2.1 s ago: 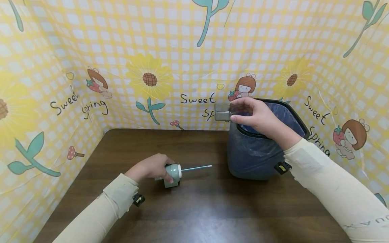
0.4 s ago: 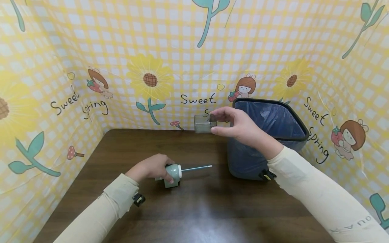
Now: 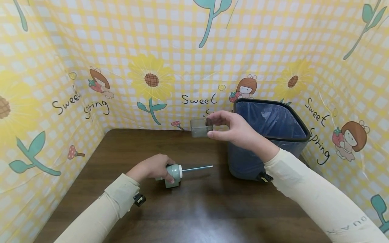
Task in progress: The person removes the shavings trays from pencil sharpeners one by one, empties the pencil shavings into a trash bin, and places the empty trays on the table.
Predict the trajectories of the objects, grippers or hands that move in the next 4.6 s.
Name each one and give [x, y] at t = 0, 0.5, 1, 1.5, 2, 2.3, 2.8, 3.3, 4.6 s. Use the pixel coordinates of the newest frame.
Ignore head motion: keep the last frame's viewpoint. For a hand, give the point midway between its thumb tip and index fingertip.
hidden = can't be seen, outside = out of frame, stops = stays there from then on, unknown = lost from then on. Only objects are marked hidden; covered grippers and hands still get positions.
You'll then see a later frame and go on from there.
clear gray plastic shavings tray: [201, 128] [197, 134] [197, 138] [199, 141] [198, 145] [198, 148] [198, 152] [195, 156] [195, 169]
right hand: [202, 126] [198, 133] [197, 136] [197, 139] [197, 144] [197, 146] [196, 150] [194, 154] [194, 167]

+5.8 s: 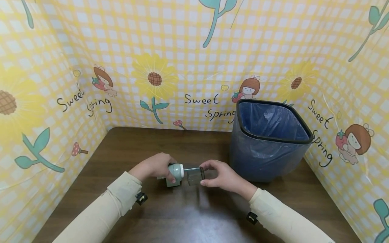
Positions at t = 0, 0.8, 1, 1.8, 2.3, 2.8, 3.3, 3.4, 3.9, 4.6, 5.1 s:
clear gray plastic shavings tray: [196, 175] [195, 179] [195, 182] [195, 185] [195, 187] stops
right hand: [195, 174] [193, 179] [193, 180] [193, 182] [193, 185] [193, 186] stops

